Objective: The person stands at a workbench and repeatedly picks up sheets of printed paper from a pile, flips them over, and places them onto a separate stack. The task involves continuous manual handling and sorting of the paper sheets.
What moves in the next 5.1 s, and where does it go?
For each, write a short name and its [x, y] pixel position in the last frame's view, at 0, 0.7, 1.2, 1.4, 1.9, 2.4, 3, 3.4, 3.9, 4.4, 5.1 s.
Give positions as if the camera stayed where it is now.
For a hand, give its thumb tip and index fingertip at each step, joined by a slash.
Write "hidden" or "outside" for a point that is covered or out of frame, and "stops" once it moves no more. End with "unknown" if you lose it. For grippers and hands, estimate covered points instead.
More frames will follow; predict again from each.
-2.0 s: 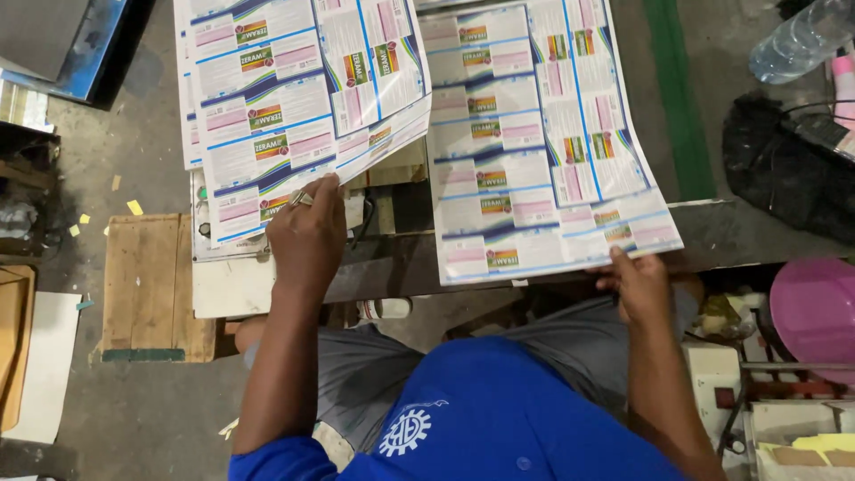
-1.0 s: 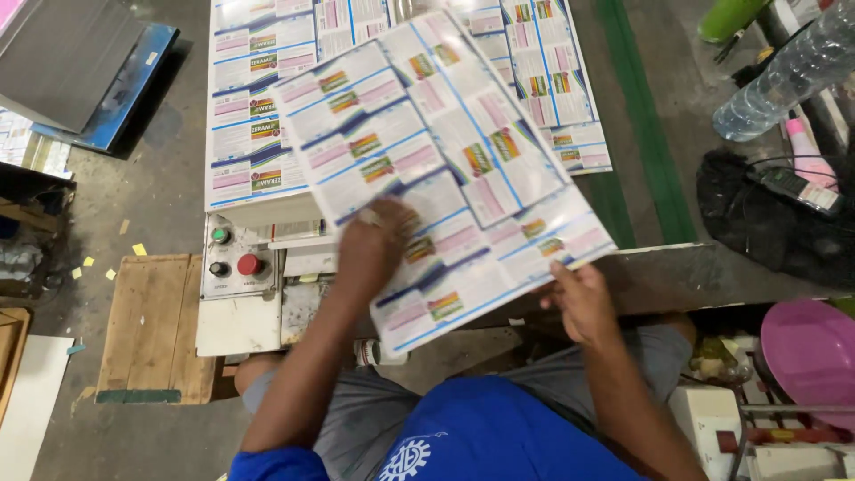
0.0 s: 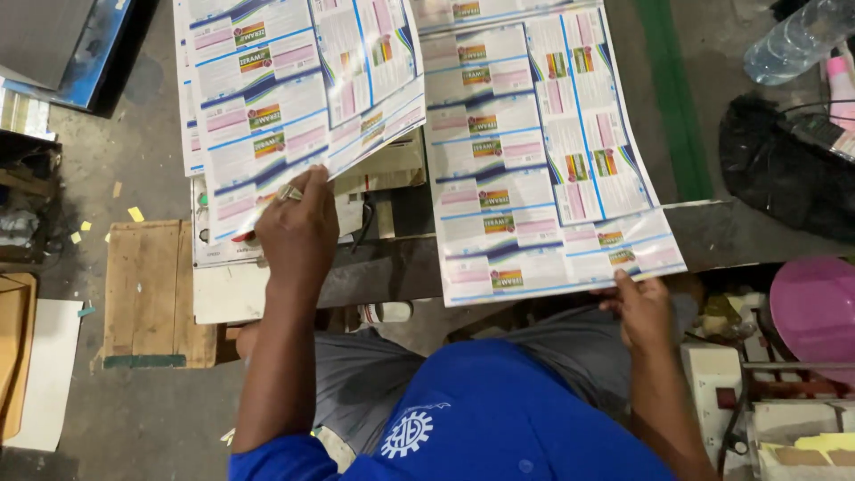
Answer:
printed label sheet: [541, 154] [542, 84] [542, 84] hidden hidden hidden hidden hidden hidden hidden hidden
printed label sheet: [305, 94] [344, 130] [437, 159] [491, 163] [540, 169] [525, 147] [566, 12] [566, 12] [566, 12] [566, 12] hidden
printed label sheet: hidden [201, 146] [201, 146] [201, 146] [201, 146] [201, 146] [283, 40] [401, 93] [547, 122] [545, 143] [534, 35]
printed label sheet: hidden hidden hidden hidden hidden hidden hidden [221, 37] [221, 37] [301, 71] [335, 90]
left hand: [325, 182]/[321, 168] [409, 227]/[405, 212] [262, 211]/[242, 202] [203, 227]/[186, 231] [215, 229]/[203, 232] [306, 188]/[275, 158] [302, 154]/[305, 148] [477, 237]/[472, 209] [364, 174]/[328, 132] [326, 160]/[324, 147] [419, 221]/[419, 198]
right hand: [619, 273]/[615, 266] [542, 238]/[535, 223] [584, 229]/[579, 218] [625, 254]/[623, 247] [647, 282]/[641, 275] [612, 251]/[606, 245] [576, 208]/[574, 192] [487, 211]/[476, 205] [617, 247]/[614, 243] [605, 260]/[600, 253] [536, 216]/[532, 197]

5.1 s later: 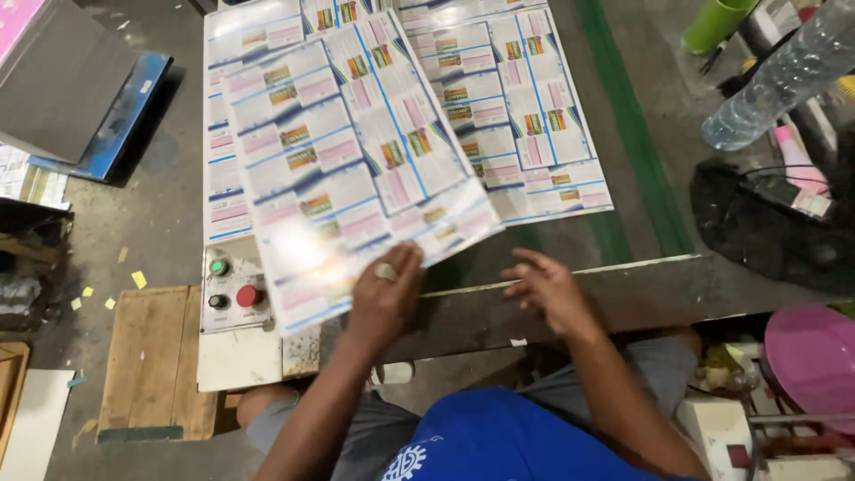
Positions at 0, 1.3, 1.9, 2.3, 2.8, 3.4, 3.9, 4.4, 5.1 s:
printed label sheet: [350, 163] [524, 203] [527, 124] [527, 124] hidden hidden hidden hidden hidden
printed label sheet: [240, 47] [310, 155] [342, 162] [418, 186] [532, 201] [529, 191] [532, 128] stops
printed label sheet: hidden hidden [221, 181] [221, 181] [221, 181] [330, 159] [348, 170] [440, 197] [538, 214]
printed label sheet: hidden hidden hidden hidden hidden hidden [222, 176] [222, 176] [314, 148]
left hand: [417, 270]/[417, 250] [316, 221]/[316, 209] [383, 264]/[383, 244] [483, 296]/[476, 268] [365, 233]/[329, 195] [354, 235]/[354, 220] [391, 267]/[393, 246] [424, 265]/[405, 228] [334, 218]/[330, 206]
right hand: [526, 266]/[522, 249] [622, 316]/[619, 307] [566, 254]/[568, 239] [516, 269]/[508, 263] [622, 307]/[617, 297] [596, 290]/[592, 281] [560, 266]/[558, 250] [559, 278]/[554, 271] [625, 321]/[621, 315]

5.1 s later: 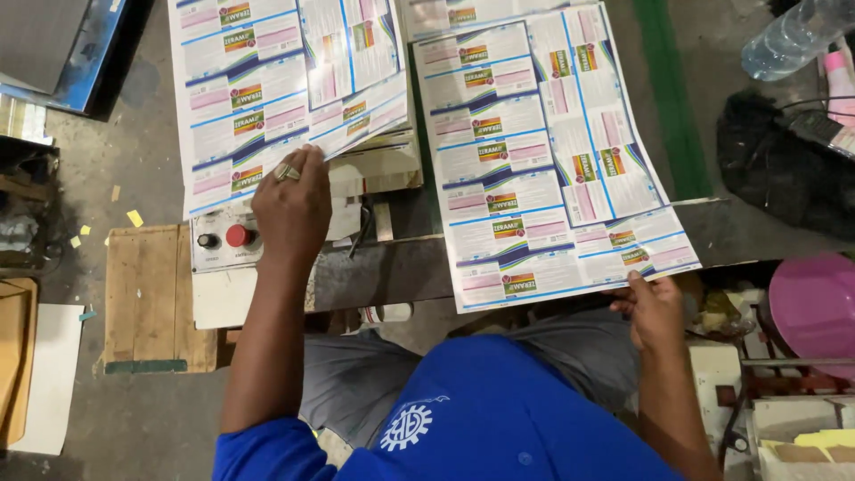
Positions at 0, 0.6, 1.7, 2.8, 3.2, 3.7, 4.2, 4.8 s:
printed label sheet: [548, 158] [523, 85] outside hidden hidden hidden hidden hidden
printed label sheet: [291, 80] [300, 90] [549, 156] [553, 55] [553, 55] hidden hidden hidden
printed label sheet: hidden hidden [294, 65] [319, 101] [402, 128] [543, 146] [540, 149] [538, 72]
printed label sheet: hidden hidden hidden [188, 113] [188, 113] [188, 113] [303, 93] [337, 109]
left hand: [323, 163]/[318, 150] [356, 194]/[352, 177] [347, 186]/[319, 148] [364, 215]/[361, 196] [477, 254]/[473, 226] [354, 184]/[315, 141] [334, 177]/[332, 167] [393, 221]/[393, 201]
right hand: [633, 272]/[629, 266] [594, 192]/[591, 182] [634, 270]/[630, 260] [569, 211]/[572, 193] [507, 226]/[499, 219] [629, 261]/[628, 251] [606, 260]/[602, 251] [546, 234]/[542, 214]

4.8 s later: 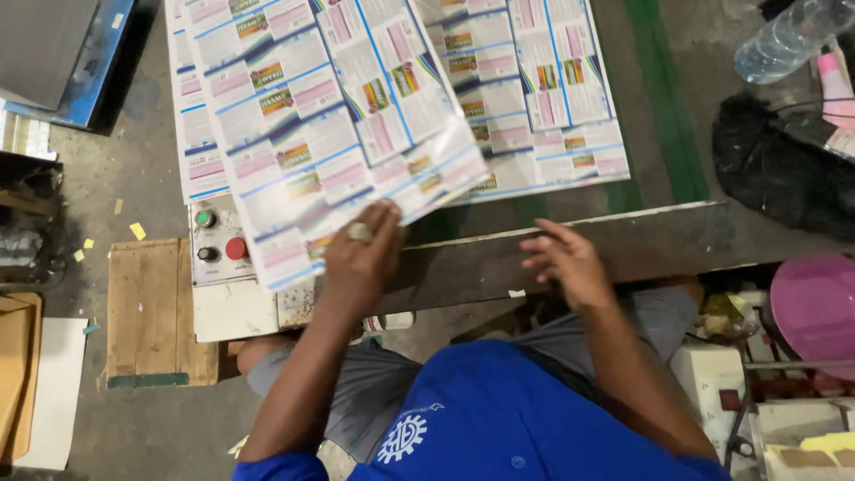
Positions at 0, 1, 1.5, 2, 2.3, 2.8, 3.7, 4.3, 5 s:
printed label sheet: [334, 120] [562, 162] [539, 139] [553, 79] [553, 79] hidden hidden hidden hidden
printed label sheet: [195, 134] [297, 86] [315, 106] [353, 141] [417, 140] [548, 166] [528, 114] [553, 69] hidden
printed label sheet: hidden hidden hidden [213, 119] [213, 119] [213, 119] [310, 117] [397, 151] [558, 169]
left hand: [392, 229]/[392, 209] [329, 182]/[324, 162] [345, 192]/[344, 180] [424, 239]/[423, 218] [474, 257]/[466, 222] [346, 192]/[314, 154] [341, 202]/[339, 188] [485, 268]/[473, 234] [324, 179]/[316, 160]
right hand: [546, 239]/[542, 220] [644, 283]/[638, 274] [597, 247]/[593, 240] [542, 244]/[536, 224] [527, 236]/[517, 228] [640, 276]/[638, 265] [592, 221]/[592, 210] [524, 231]/[514, 231] [651, 281]/[648, 273]

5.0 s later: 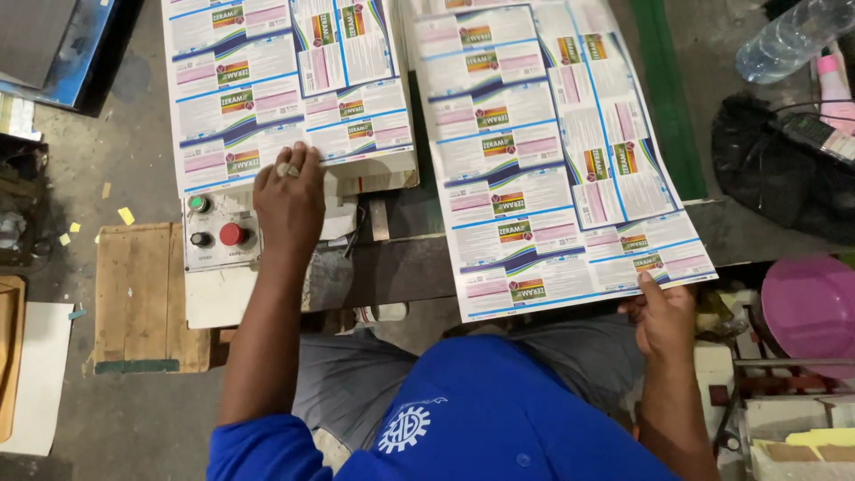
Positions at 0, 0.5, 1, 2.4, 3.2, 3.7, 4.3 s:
printed label sheet: [554, 160] [532, 142] [515, 75] hidden hidden hidden hidden
printed label sheet: [287, 73] [291, 84] [264, 78] [543, 156] [567, 46] [567, 46] hidden
printed label sheet: hidden hidden [358, 137] [299, 103] [365, 124] [491, 140] [539, 156]
printed label sheet: hidden hidden hidden hidden [198, 104] [198, 104] [277, 88]
left hand: [317, 168]/[309, 148] [320, 180]/[324, 175] [274, 166]/[275, 151] [333, 184]/[331, 171] [430, 231]/[433, 200] [351, 153]/[321, 116] [308, 164]/[307, 158]
right hand: [644, 273]/[641, 265] [599, 247]/[596, 239] [577, 219]/[583, 201] [609, 271]/[605, 263] [510, 235]/[502, 212] [605, 244]/[599, 234] [624, 272]/[618, 263]

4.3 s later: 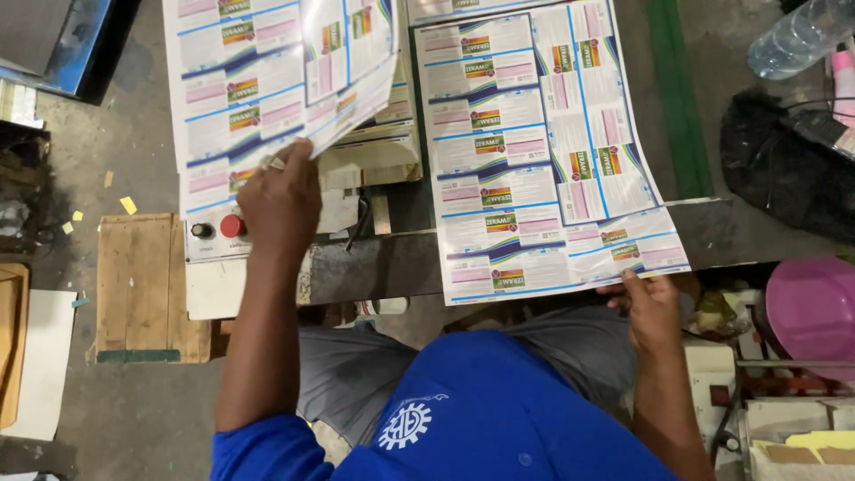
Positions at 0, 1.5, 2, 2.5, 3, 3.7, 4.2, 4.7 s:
printed label sheet: [545, 154] [593, 16] hidden hidden hidden hidden hidden hidden
printed label sheet: [281, 80] [500, 147] [554, 155] [535, 100] [523, 28] [523, 28] [523, 28] hidden
printed label sheet: hidden [251, 65] [280, 74] [299, 85] [311, 88] [553, 114] [562, 145] [541, 65]
printed label sheet: hidden hidden hidden hidden [111, 63] [111, 63] [191, 46] [311, 58]
left hand: [311, 157]/[310, 152] [349, 159]/[312, 115] [301, 142]/[301, 132] [326, 176]/[324, 163] [377, 206]/[373, 188] [371, 164]/[347, 121] [318, 161]/[320, 146] [333, 184]/[333, 171]
right hand: [627, 272]/[621, 263] [627, 250]/[623, 243] [648, 276]/[646, 270] [604, 196]/[605, 188] [537, 203]/[535, 184] [649, 246]/[649, 238] [636, 264]/[633, 256] [588, 167]/[587, 162]

